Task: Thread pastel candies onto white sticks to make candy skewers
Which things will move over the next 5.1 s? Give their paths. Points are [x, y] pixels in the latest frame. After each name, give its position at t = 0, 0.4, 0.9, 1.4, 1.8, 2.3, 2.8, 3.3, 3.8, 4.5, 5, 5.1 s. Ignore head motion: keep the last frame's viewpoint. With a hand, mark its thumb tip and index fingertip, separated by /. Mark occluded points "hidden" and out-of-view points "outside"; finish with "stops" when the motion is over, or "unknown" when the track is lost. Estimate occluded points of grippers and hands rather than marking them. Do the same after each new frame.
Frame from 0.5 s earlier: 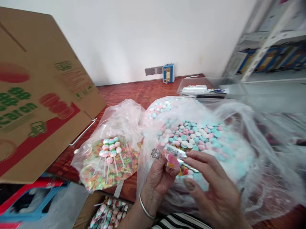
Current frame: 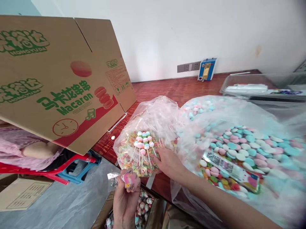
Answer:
printed clear candy wrapper: [124, 179] [129, 170] [154, 157] [169, 158] [177, 160] [181, 154] [198, 148] [200, 146] [201, 147] [208, 147] [212, 147] [215, 145]
pastel candy skewer: [151, 142] [153, 143] [194, 170] [222, 183] [230, 189] [226, 190] [236, 183] [239, 183] [237, 178] [239, 177] [244, 176] [246, 176]
left hand: [120, 175]/[123, 178] [127, 164]/[130, 168] [152, 151]/[153, 160] [173, 154]/[168, 155] [182, 155]/[174, 156] [190, 150]/[189, 155] [206, 144]/[203, 147] [210, 143]/[211, 147] [209, 144]/[210, 148] [217, 146]/[218, 148] [223, 149]/[230, 154] [228, 151]/[238, 157]
right hand: [156, 156]/[156, 157] [161, 150]/[160, 155] [225, 194]/[232, 210] [269, 218]/[269, 219] outside/[281, 223] [270, 217]/[260, 224] [266, 209]/[260, 220] [270, 217]/[262, 212] [266, 204]/[256, 208] [261, 205]/[254, 205] [264, 202]/[258, 203] [264, 202]/[257, 202]

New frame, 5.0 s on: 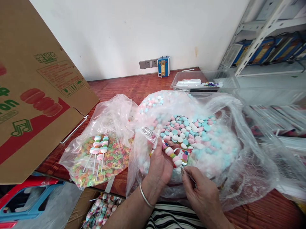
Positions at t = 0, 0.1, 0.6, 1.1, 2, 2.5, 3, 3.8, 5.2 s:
printed clear candy wrapper: [154, 138] [156, 136] [154, 141] [155, 138] [159, 138] [158, 138] [157, 137] [159, 136] [163, 138]
left hand: [161, 137]/[166, 140] [164, 138]/[171, 142] [158, 134]/[159, 137] [158, 133]/[165, 134] [168, 136]/[172, 140] [170, 135]/[166, 136] [171, 137]/[169, 140] [168, 136]/[172, 139] [162, 133]/[169, 138]
right hand: [184, 172]/[182, 173] [184, 171]/[182, 173] [185, 178]/[180, 176] [186, 170]/[184, 177] [191, 173]/[184, 171] [190, 176]/[186, 171] [188, 171]/[182, 170] [185, 176]/[182, 170] [187, 168]/[183, 177]

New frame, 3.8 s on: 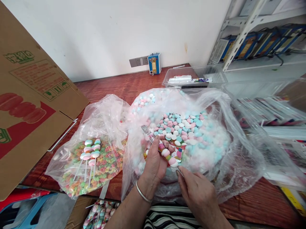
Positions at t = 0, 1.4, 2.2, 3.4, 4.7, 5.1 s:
printed clear candy wrapper: [152, 136] [156, 138] [159, 135] [158, 134] [168, 132] [166, 132]
pastel candy skewer: [169, 157] [170, 156] [174, 156] [174, 157] [181, 153] [181, 153]
left hand: [161, 135]/[165, 138] [154, 132]/[162, 137] [158, 133]/[163, 131] [156, 129]/[168, 132] [172, 146]/[171, 143] [170, 148]/[173, 148]
right hand: [179, 174]/[176, 168] [181, 166]/[178, 175] [183, 170]/[178, 174] [184, 171]/[181, 175] [190, 169]/[187, 168] [190, 169]/[187, 167]

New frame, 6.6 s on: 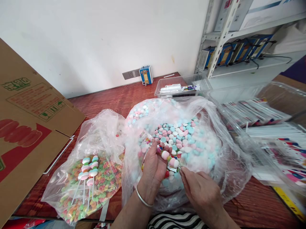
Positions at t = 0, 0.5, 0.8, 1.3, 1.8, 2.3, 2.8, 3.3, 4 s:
printed clear candy wrapper: [152, 142] [151, 137] [146, 138] [142, 134] [145, 137] [143, 140] [144, 140] [153, 147] [157, 154]
left hand: [157, 138]/[159, 141] [157, 136]/[161, 139] [142, 133]/[146, 131] [156, 141]/[158, 140] [158, 139]/[160, 139] [157, 142]/[164, 145] [145, 137]/[150, 132] [160, 150]/[165, 140] [159, 148]/[159, 150]
right hand: [182, 175]/[178, 168] [178, 166]/[176, 170] [184, 171]/[181, 171] [184, 169]/[180, 169] [183, 173]/[179, 174] [181, 175]/[175, 172] [186, 171]/[181, 174] [169, 163]/[167, 160] [180, 151]/[174, 165]

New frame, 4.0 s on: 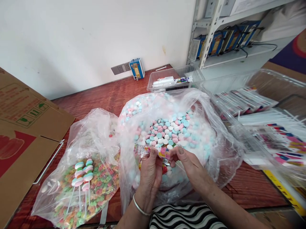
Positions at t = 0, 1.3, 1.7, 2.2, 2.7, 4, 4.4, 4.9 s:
printed clear candy wrapper: [153, 152] [123, 160] [128, 158] [130, 158] [133, 154] [139, 147] stops
pastel candy skewer: hidden [171, 159] [170, 162] [167, 165] [165, 167] [160, 160] stops
left hand: [154, 146]/[156, 148] [128, 153]/[126, 156] [131, 152]/[133, 153] [134, 154]/[134, 157] [138, 149]/[139, 152] [146, 143]/[146, 143] [146, 143]/[149, 143] [146, 139]/[148, 141]
right hand: [177, 147]/[171, 161] [184, 168]/[179, 171] [184, 172]/[178, 177] [184, 177]/[178, 174] [181, 181]/[176, 181] [175, 173]/[175, 178] [170, 164]/[171, 177] [169, 170]/[172, 177]

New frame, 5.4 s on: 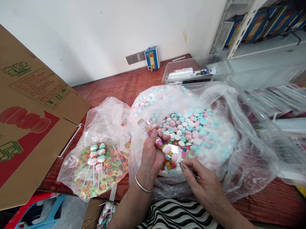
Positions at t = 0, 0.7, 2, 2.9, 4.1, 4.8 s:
printed clear candy wrapper: [151, 134] [160, 134] [159, 129] [156, 133] [160, 131] [160, 128]
pastel candy skewer: [170, 153] [173, 154] [177, 153] [176, 153] [176, 156] [178, 152]
left hand: [157, 130]/[157, 127] [162, 132]/[167, 134] [162, 131]/[171, 137] [163, 131]/[166, 131] [165, 124]/[167, 120] [166, 131]/[170, 134]
right hand: [183, 166]/[181, 169] [183, 168]/[179, 172] [187, 162]/[185, 172] [184, 169]/[183, 167] [186, 172]/[184, 171] [186, 164]/[186, 175]

